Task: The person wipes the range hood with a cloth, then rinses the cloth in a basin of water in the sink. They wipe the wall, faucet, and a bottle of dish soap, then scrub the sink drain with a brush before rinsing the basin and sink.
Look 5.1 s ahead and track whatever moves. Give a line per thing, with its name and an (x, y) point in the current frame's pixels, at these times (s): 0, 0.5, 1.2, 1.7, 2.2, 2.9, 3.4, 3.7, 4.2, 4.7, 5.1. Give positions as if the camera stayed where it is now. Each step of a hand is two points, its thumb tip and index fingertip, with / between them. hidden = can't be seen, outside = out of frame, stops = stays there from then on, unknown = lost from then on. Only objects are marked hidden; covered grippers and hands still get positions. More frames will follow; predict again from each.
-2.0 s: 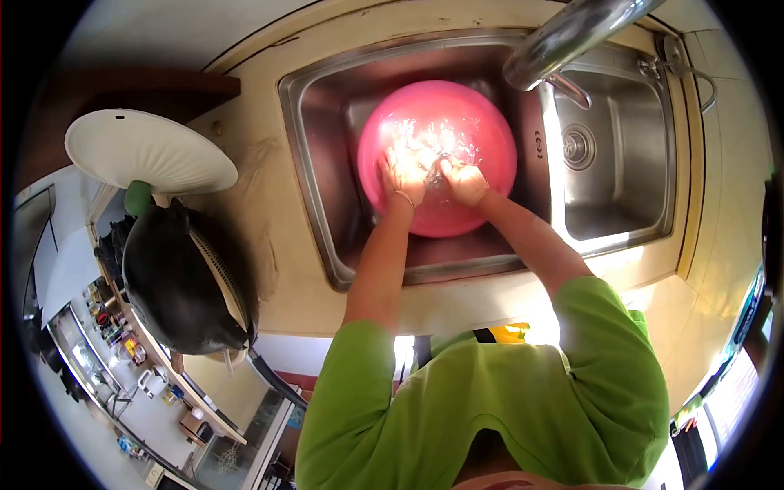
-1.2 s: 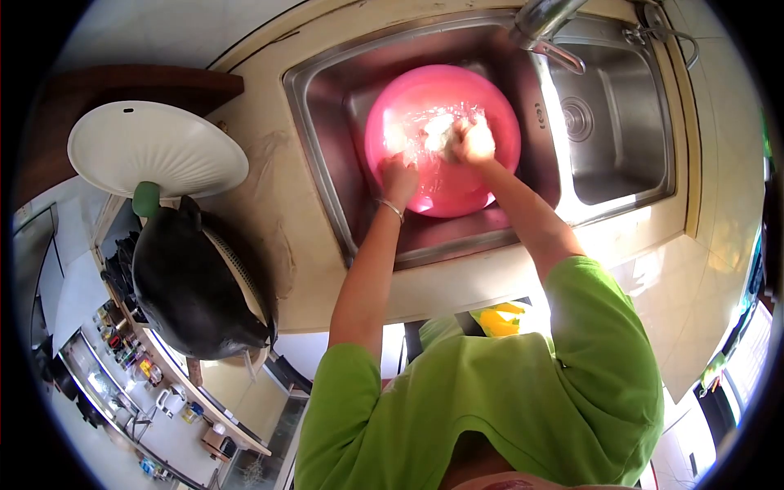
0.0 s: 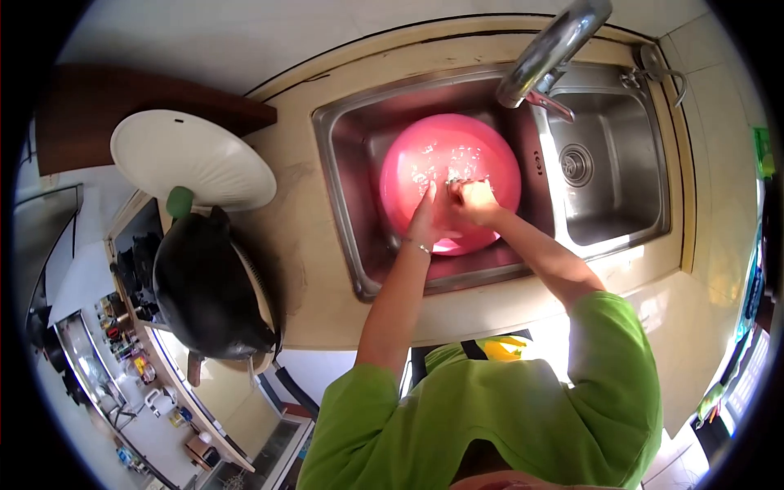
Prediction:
gray cloth and mesh scrubber bunch: (454, 192) (450, 219) (414, 218) (413, 218) (415, 218) (414, 219) (417, 220) (417, 221) (423, 221) (424, 210) (428, 219)
left hand: (426, 182)/(449, 183) (415, 195)/(457, 183) (429, 210)/(432, 209) (427, 210)/(431, 211) (427, 209)/(431, 212) (429, 211)/(430, 214) (431, 212)/(433, 215) (432, 214)/(434, 216) (439, 216)/(440, 217) (436, 218)/(440, 212) (435, 218)/(440, 208)
right hand: (453, 202)/(458, 201) (442, 194)/(445, 192) (339, 138)/(333, 123) (341, 80)/(332, 68) (322, 100)/(307, 86) (373, 70)/(364, 61) (357, 74)/(350, 66) (361, 73)/(356, 67) (365, 93)/(365, 88) (569, 192)/(573, 184) (672, 246)/(673, 242)

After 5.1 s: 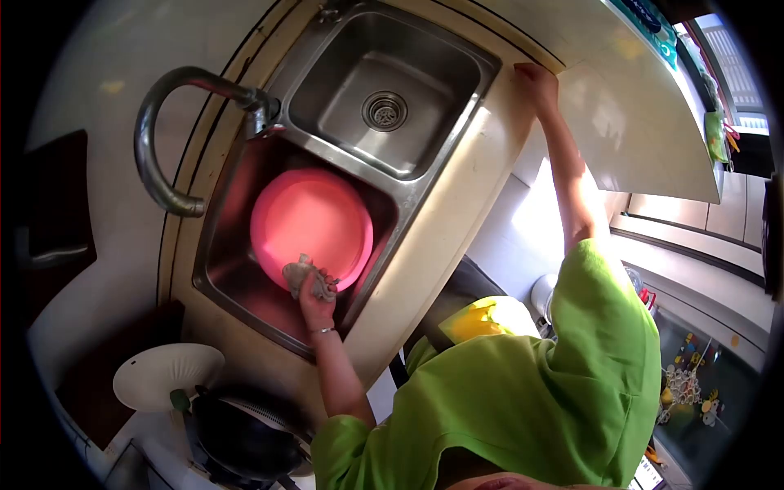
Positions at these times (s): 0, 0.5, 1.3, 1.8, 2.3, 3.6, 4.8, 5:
pink plastic basin: (311, 230) (311, 230) (311, 230) (308, 240) (289, 278) (222, 283) (205, 300) (201, 301)
gray cloth and mesh scrubber bunch: (307, 278) (295, 294) (299, 250) (279, 291) (241, 330) (270, 343) (231, 357) (224, 355)
yellow and orange scrub brush: hidden hidden hidden hidden (324, 186) (280, 220) (254, 286) (272, 305)
left hand: (309, 274)/(310, 262) (297, 284)/(296, 273) (307, 261)/(293, 262) (296, 288)/(290, 290) (264, 327)/(249, 320) (269, 335)/(240, 337) (243, 350)/(213, 357) (235, 347)/(209, 355)
right hand: (518, 70)/(518, 65) (452, 98)/(449, 93) (305, 209)/(306, 204) (305, 180)/(321, 176) (301, 204)/(311, 210) (291, 219)/(285, 217) (296, 260)/(293, 249) (315, 287)/(309, 276)

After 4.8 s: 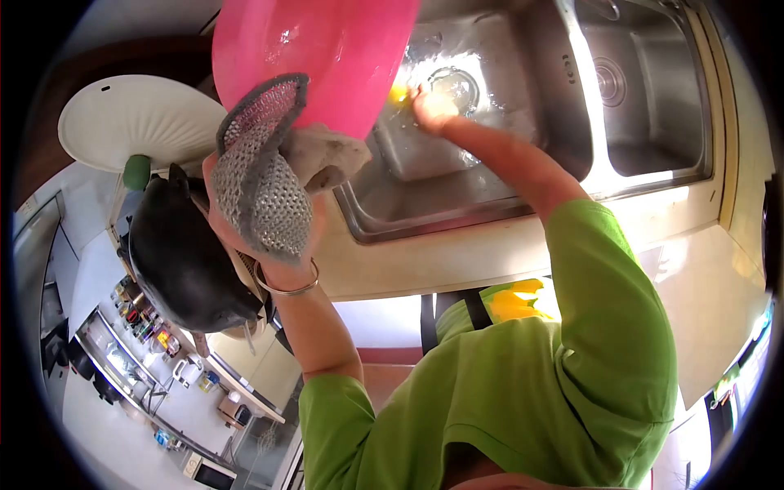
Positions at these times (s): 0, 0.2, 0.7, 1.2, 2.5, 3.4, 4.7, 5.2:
pink plastic basin: (316, 51) (318, 45) (360, 19) (367, 15) (362, 23) (273, 109) (350, 62) (341, 35)
gray cloth and mesh scrubber bunch: (282, 165) (281, 158) (309, 143) (321, 138) (386, 133) (387, 131) (391, 134) (368, 121)
yellow and orange scrub brush: (402, 94) (394, 136) (434, 131) (434, 131) (434, 131) (479, 105) (494, 129) (480, 61)
round metal drain strainer: (453, 91) (453, 91) (451, 93) (445, 96) (491, 24) (496, 33) stops
left hand: (312, 168)/(250, 145) (314, 157)/(251, 139) (315, 137)/(267, 117) (316, 122)/(286, 104) (390, 125)/(337, 91) (365, 134)/(323, 124) (393, 153)/(343, 143) (382, 126)/(322, 125)
right hand: (413, 104)/(416, 90) (402, 144)/(402, 128) (460, 117)/(460, 104) (456, 75)/(454, 86) (484, 42)/(486, 29) (489, 82)/(488, 71) (501, 110)/(504, 100) (497, 60)/(494, 55)

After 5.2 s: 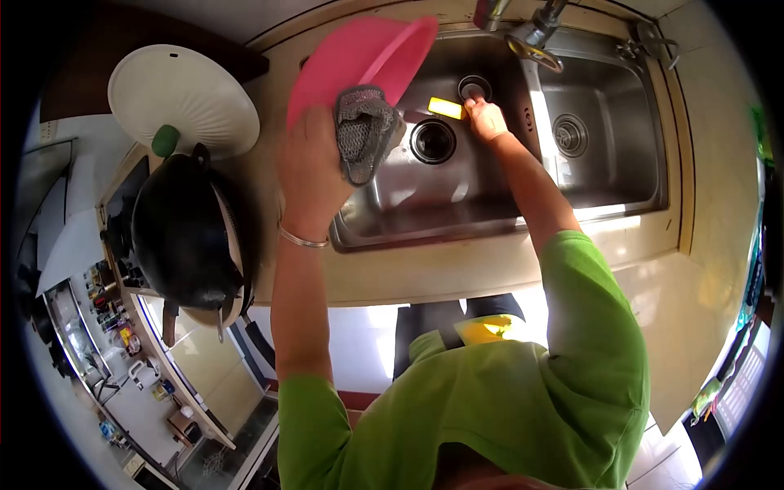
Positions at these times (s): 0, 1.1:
pink plastic basin: (361, 71) (389, 114)
gray cloth and mesh scrubber bunch: (366, 131) (337, 123)
yellow and orange scrub brush: (456, 111) (475, 90)
round metal drain strainer: (474, 89) (446, 145)
left hand: (374, 137)/(336, 127) (349, 136)/(333, 113)

